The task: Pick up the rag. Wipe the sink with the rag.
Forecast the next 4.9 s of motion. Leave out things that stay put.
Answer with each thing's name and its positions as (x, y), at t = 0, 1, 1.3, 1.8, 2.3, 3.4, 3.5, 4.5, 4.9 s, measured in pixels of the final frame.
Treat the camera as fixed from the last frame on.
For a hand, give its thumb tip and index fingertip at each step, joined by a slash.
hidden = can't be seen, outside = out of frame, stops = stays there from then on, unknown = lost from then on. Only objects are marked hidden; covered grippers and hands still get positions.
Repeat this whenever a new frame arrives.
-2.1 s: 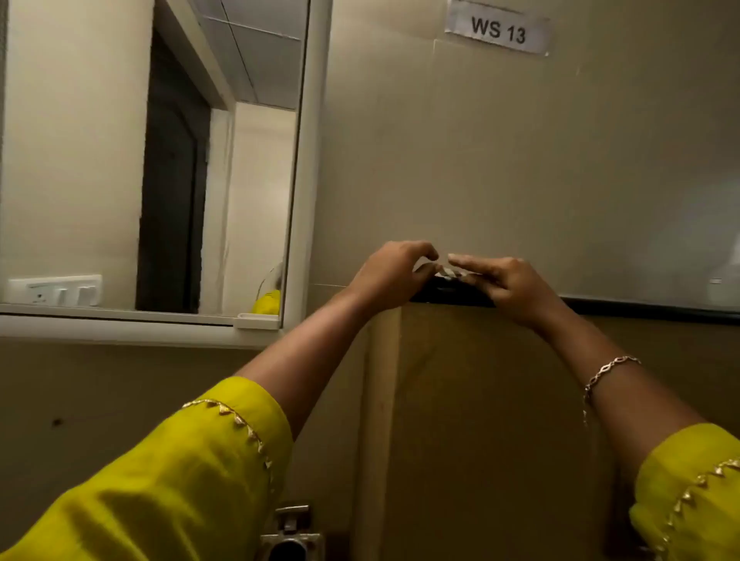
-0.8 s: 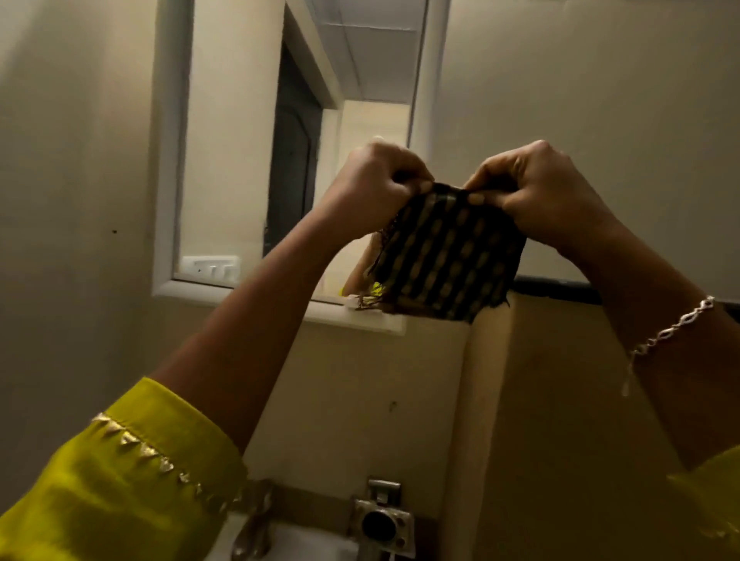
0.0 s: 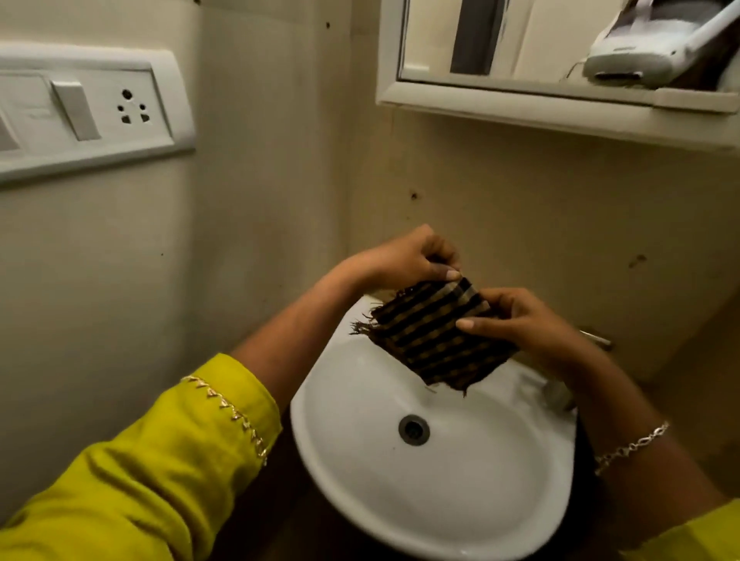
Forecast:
black and tan checked rag: (437, 331) (380, 416) (391, 327) (408, 336) (410, 337) (362, 311) (354, 315) (381, 315) (349, 320)
left hand: (453, 269)/(456, 282) (322, 390)/(298, 352) (322, 387)/(297, 351) (321, 384)/(296, 349) (322, 383)/(297, 347) (321, 382)/(301, 345) (322, 382)/(301, 345) (320, 382)/(300, 347) (324, 356)/(295, 352)
right hand: (458, 324)/(448, 314) (387, 401)/(381, 393) (400, 323)/(392, 319) (391, 363)/(404, 350) (394, 352)/(411, 329) (341, 313)/(349, 301) (333, 319)/(338, 311) (362, 320)/(375, 309) (331, 324)/(335, 315)

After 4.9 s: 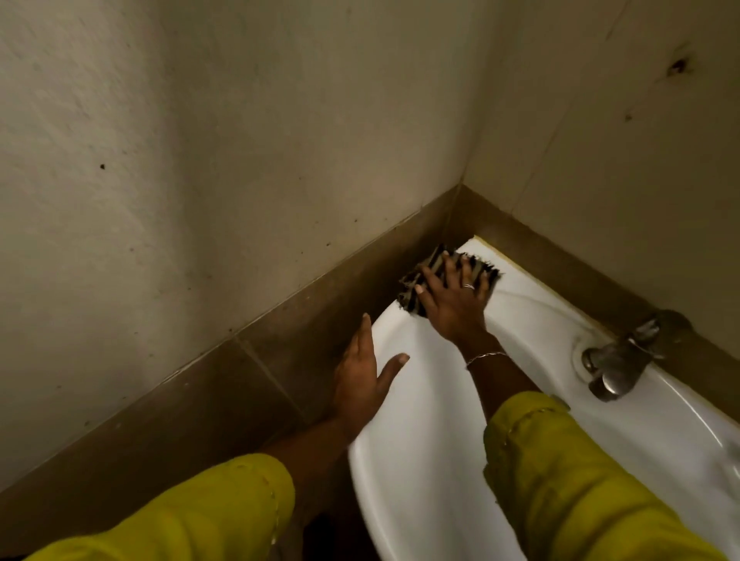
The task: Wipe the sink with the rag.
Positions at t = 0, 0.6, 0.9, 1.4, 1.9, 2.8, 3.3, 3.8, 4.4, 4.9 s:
black and tan checked rag: (449, 280) (387, 330) (376, 355) (370, 409) (385, 493) outside outside outside outside outside
left hand: (407, 356)/(364, 313) (330, 321)/(360, 327) (336, 332)/(365, 345) (352, 392)/(364, 386) (389, 489)/(362, 458) outside outside outside outside outside
right hand: (422, 284)/(427, 263) (347, 346)/(360, 316) (341, 374)/(369, 326) (339, 437)/(357, 383) (369, 534)/(366, 465) outside outside outside outside outside/(721, 544)

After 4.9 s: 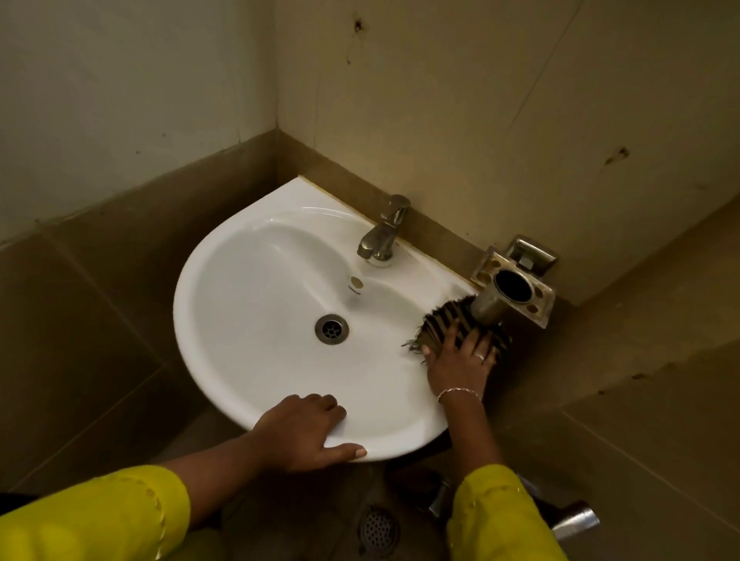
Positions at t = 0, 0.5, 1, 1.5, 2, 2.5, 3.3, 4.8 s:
black and tan checked rag: (460, 331) (445, 292) (420, 272) (395, 276) (362, 260) (312, 218) (220, 267) (401, 314)
left hand: (359, 451)/(345, 409) (361, 450)/(340, 413) (363, 452)/(338, 414) (338, 402)/(323, 379) (242, 295)/(229, 285) (240, 293)/(209, 252) (222, 281)/(189, 246) (251, 317)/(225, 310)
right hand: (418, 374)/(452, 348) (420, 295)/(457, 279) (393, 277)/(413, 262) (370, 298)/(382, 292) (341, 302)/(350, 268) (287, 222)/(298, 206) (196, 289)/(194, 257) (436, 361)/(411, 345)

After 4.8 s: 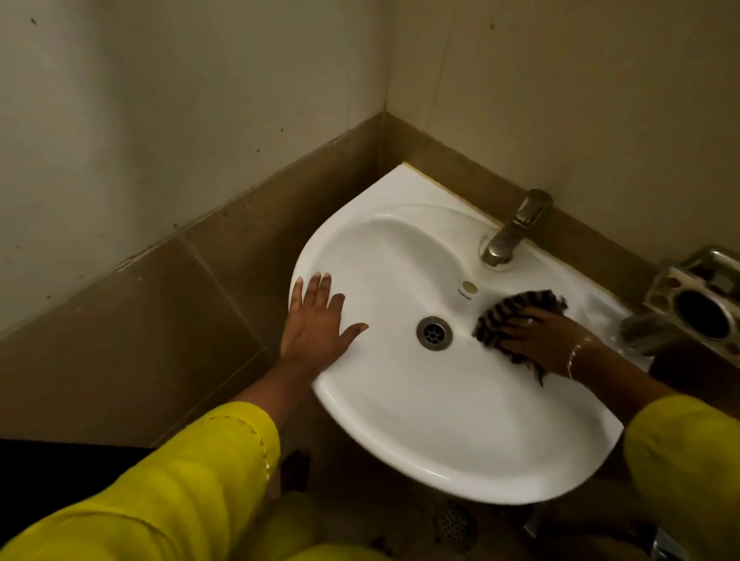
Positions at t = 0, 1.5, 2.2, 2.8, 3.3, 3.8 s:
black and tan checked rag: (520, 326) (359, 380) (385, 251) (417, 278) (355, 279) (372, 383)
left hand: (362, 323)/(332, 311) (354, 303)/(345, 284) (357, 298)/(340, 281) (355, 298)/(342, 285) (355, 296)/(340, 273) (358, 302)/(337, 269)
right hand: (564, 387)/(531, 363) (355, 403)/(336, 369) (378, 281)/(367, 243) (393, 307)/(400, 263) (344, 302)/(346, 266) (376, 391)/(362, 367)

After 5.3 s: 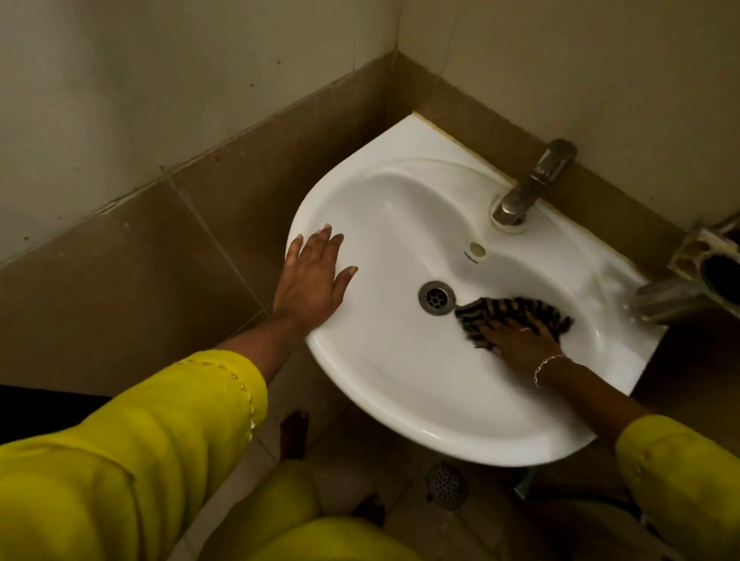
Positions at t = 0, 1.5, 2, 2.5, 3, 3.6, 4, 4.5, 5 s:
black and tan checked rag: (513, 322) (430, 251) (389, 261) (427, 351) (512, 307) (459, 251) (491, 313) (411, 312) (420, 287)
left hand: (353, 264)/(337, 233) (348, 266)/(336, 245) (347, 266)/(338, 249) (348, 269)/(338, 256) (344, 269)/(336, 251) (343, 271)/(337, 256) (341, 274)/(335, 262) stops
right hand: (488, 346)/(480, 318) (406, 270)/(431, 237) (373, 273)/(379, 239) (399, 364)/(397, 348) (495, 333)/(490, 322) (487, 297)/(466, 271) (480, 350)/(463, 325) (397, 335)/(388, 300) (399, 281)/(409, 271)

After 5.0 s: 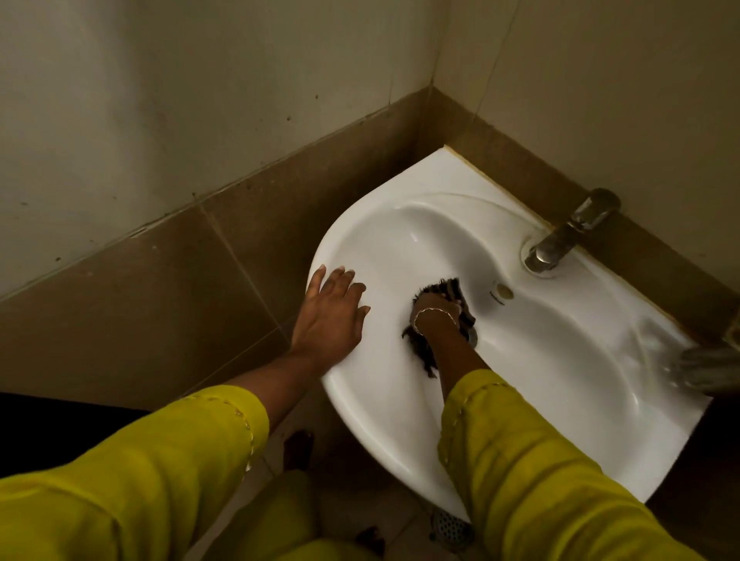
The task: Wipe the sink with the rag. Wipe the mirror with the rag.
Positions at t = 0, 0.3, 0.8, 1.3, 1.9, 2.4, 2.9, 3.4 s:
black and tan checked rag: (441, 322) (427, 335) (467, 384) (532, 371) outside hidden hidden hidden
left hand: (360, 309)/(355, 293) (360, 309)/(355, 293) (359, 315)/(356, 301) (360, 313)/(346, 311) outside unknown
right hand: (420, 314)/(431, 304) (411, 338)/(418, 317) (473, 387)/(456, 376) (541, 383)/(532, 327) unknown

